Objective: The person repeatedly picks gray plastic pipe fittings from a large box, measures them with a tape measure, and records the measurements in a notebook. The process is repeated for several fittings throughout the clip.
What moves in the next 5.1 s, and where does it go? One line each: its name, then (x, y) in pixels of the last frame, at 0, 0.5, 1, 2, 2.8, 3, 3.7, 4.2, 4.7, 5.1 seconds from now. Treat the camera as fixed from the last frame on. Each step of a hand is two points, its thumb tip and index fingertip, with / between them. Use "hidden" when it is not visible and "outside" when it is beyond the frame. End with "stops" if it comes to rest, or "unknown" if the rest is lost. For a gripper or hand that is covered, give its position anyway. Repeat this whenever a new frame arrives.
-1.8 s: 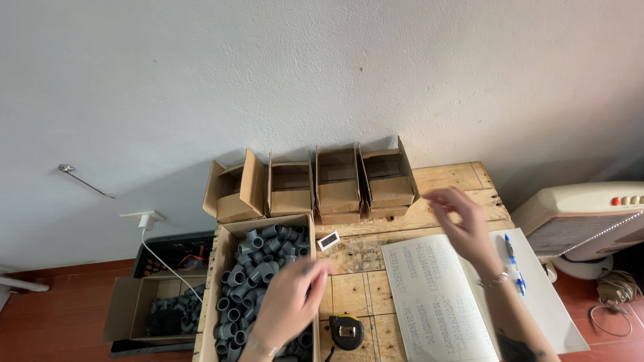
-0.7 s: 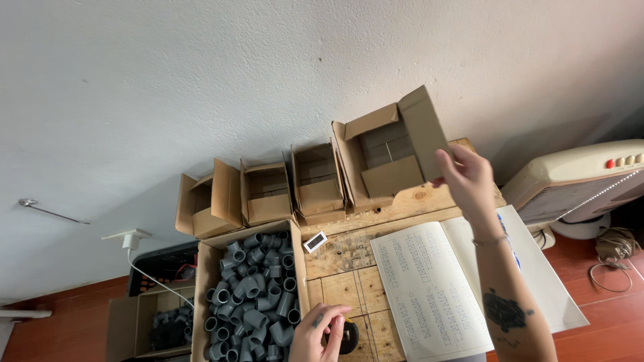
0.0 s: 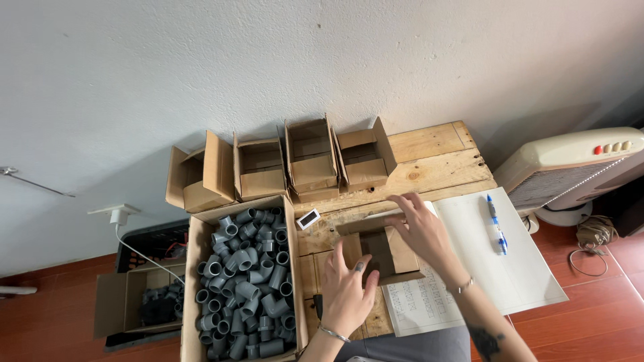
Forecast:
black and yellow tape measure: (319, 305) (319, 305) (319, 305) (319, 305) (319, 305) (319, 305) (319, 305) (319, 305) (319, 305) (333, 303)
gray plastic elbow fitting: hidden hidden hidden hidden hidden hidden hidden (332, 263) (354, 249) (371, 233)
left hand: (379, 270)/(371, 257) (353, 279)/(335, 249) (358, 271)/(326, 242) (355, 284)/(335, 241) (356, 290)/(338, 249) (337, 295)/(331, 268) (240, 270)/(247, 242) (331, 269)/(327, 244) (342, 279)/(333, 253) (346, 295)/(323, 270)
right hand: (387, 219)/(383, 205) (416, 254)/(410, 246) (418, 251)/(429, 237) (366, 242)/(373, 208) (400, 249)/(389, 236) (388, 264)/(377, 260) (374, 254)/(360, 251) (340, 273)/(327, 246) (348, 271)/(350, 237) (368, 249)/(372, 220)

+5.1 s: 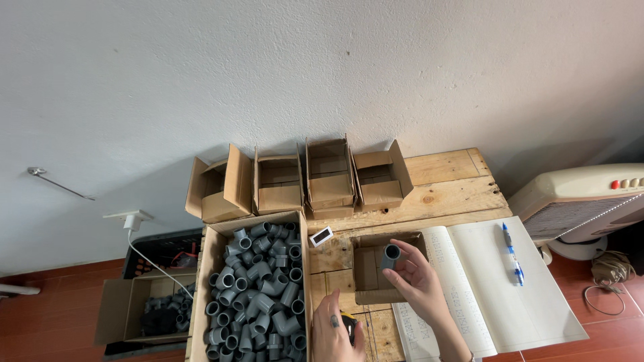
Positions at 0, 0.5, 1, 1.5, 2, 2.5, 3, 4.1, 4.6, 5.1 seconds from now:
black and yellow tape measure: (348, 326) (347, 327) (336, 306) (349, 298) (350, 302) (359, 303) stops
gray plastic elbow fitting: (390, 255) (397, 253) (394, 247) (371, 245) (369, 245) (372, 244) (374, 243) stops
left hand: (361, 319)/(338, 291) (365, 334)/(339, 305) (356, 315)/(333, 283) (358, 326)/(354, 272) (361, 331)/(359, 276) (372, 329)/(363, 274) (371, 324)/(362, 271) (369, 328)/(359, 275) stops
right hand: (386, 272)/(391, 243) (394, 269)/(397, 239) (388, 262)/(391, 237) (368, 254)/(371, 234) (372, 255)/(370, 233) (374, 254)/(372, 233) (374, 253)/(373, 233) (376, 247)/(373, 234) stops

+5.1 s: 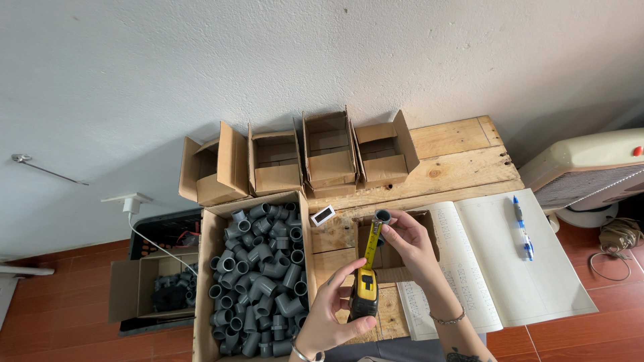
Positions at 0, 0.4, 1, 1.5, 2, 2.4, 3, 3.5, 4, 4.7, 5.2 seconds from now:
gray plastic elbow fitting: (381, 221) (381, 222) (388, 224) (387, 224) (387, 224) (388, 225) (368, 230) stops
left hand: (375, 318)/(367, 260) (376, 318)/(367, 260) (376, 325)/(370, 268) (377, 326)/(370, 268) (376, 326)/(371, 268) (377, 326)/(370, 268) (375, 318)/(364, 263) (379, 322)/(365, 263) (377, 323)/(365, 264) (371, 318)/(356, 261) (372, 315)/(354, 258)
right hand: (382, 228)/(377, 217) (382, 227)/(377, 217) (391, 222)/(389, 226) (392, 221)/(391, 224) (392, 221)/(391, 224) (391, 222)/(387, 225) (382, 231)/(364, 218) (381, 234)/(372, 228) (380, 233)/(374, 232) (375, 242)/(370, 225) (372, 244)/(374, 227)

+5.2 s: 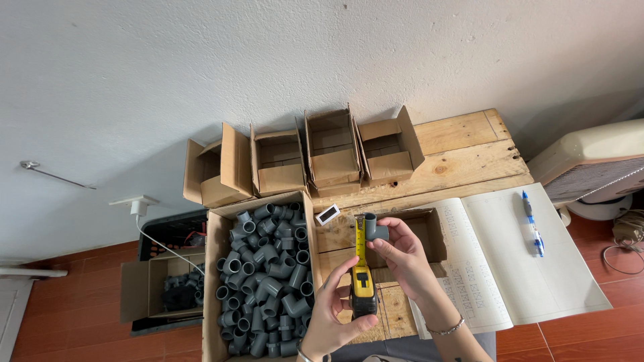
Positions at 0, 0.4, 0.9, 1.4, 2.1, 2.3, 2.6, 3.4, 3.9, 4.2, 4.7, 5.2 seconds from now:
black and yellow tape measure: (363, 291) (366, 291) (367, 291) (366, 292) (371, 301) stops
left hand: (378, 316)/(359, 258) (381, 318)/(363, 260) (382, 318)/(363, 260) (381, 319)/(363, 260) (383, 331)/(372, 269) (383, 331)/(372, 269) (383, 330)/(371, 269) (380, 323)/(367, 265) stops
right hand: (377, 243)/(379, 226) (378, 242)/(380, 227) (378, 243)/(380, 228) (378, 244)/(380, 228) (397, 224)/(372, 225) (398, 224)/(372, 224) (397, 224)/(372, 223) (400, 225)/(383, 219) (389, 233)/(377, 222) stops

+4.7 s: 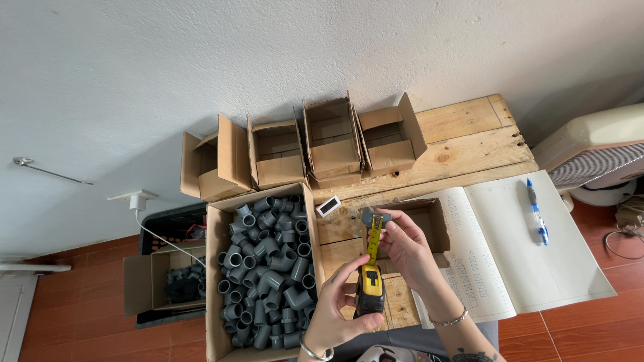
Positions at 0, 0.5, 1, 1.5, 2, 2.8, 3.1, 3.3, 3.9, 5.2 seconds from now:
black and yellow tape measure: (369, 290) (369, 290) (352, 293) (356, 273) (359, 279) stops
gray plastic elbow fitting: (374, 217) (374, 216) (403, 220) (387, 235) (374, 253) stops
blue and white pen: (537, 212) (537, 212) (537, 212) (537, 212) (537, 212) (570, 195) (580, 189) (562, 191) (547, 192) (524, 212)
left hand: (383, 316)/(370, 257) (384, 316)/(370, 258) (370, 301)/(347, 271) (372, 281)/(348, 257) (376, 271)/(356, 237) (388, 267)/(380, 243) (389, 266)/(371, 239) (391, 265)/(373, 239) (393, 267)/(372, 238) (358, 295)/(345, 265)
right hand: (388, 224)/(377, 214) (390, 224)/(379, 212) (425, 217)/(404, 209) (393, 229)/(383, 223) (372, 242)/(377, 245) (537, 198)/(532, 179) (549, 188)/(552, 178) (532, 186)/(524, 183) (519, 190)/(517, 194) (516, 199)/(500, 188)

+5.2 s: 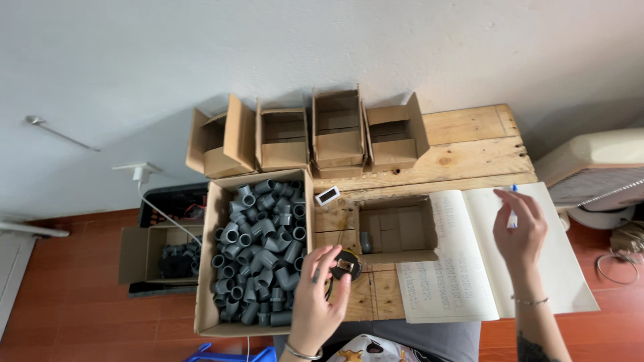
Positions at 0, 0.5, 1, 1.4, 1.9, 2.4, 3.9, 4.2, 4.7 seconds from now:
black and yellow tape measure: (345, 265) (345, 265) (345, 265) (345, 265) (345, 262) (352, 265) (364, 270) stops
gray plastic elbow fitting: (263, 260) (293, 257) (326, 254) (370, 238) (388, 225) (387, 214) (387, 209) stops
left hand: (347, 275)/(338, 246) (282, 269)/(262, 245) (334, 267)/(307, 234) (351, 255)/(350, 231) (361, 274)/(347, 249) (365, 271)/(351, 245) (371, 293)/(370, 240) stops
right hand: (510, 203)/(496, 190) (426, 229)/(410, 221) (349, 270)/(339, 249) (371, 250)/(356, 229) (382, 235)/(391, 216) (380, 226)/(387, 206) (384, 217)/(387, 193) stops

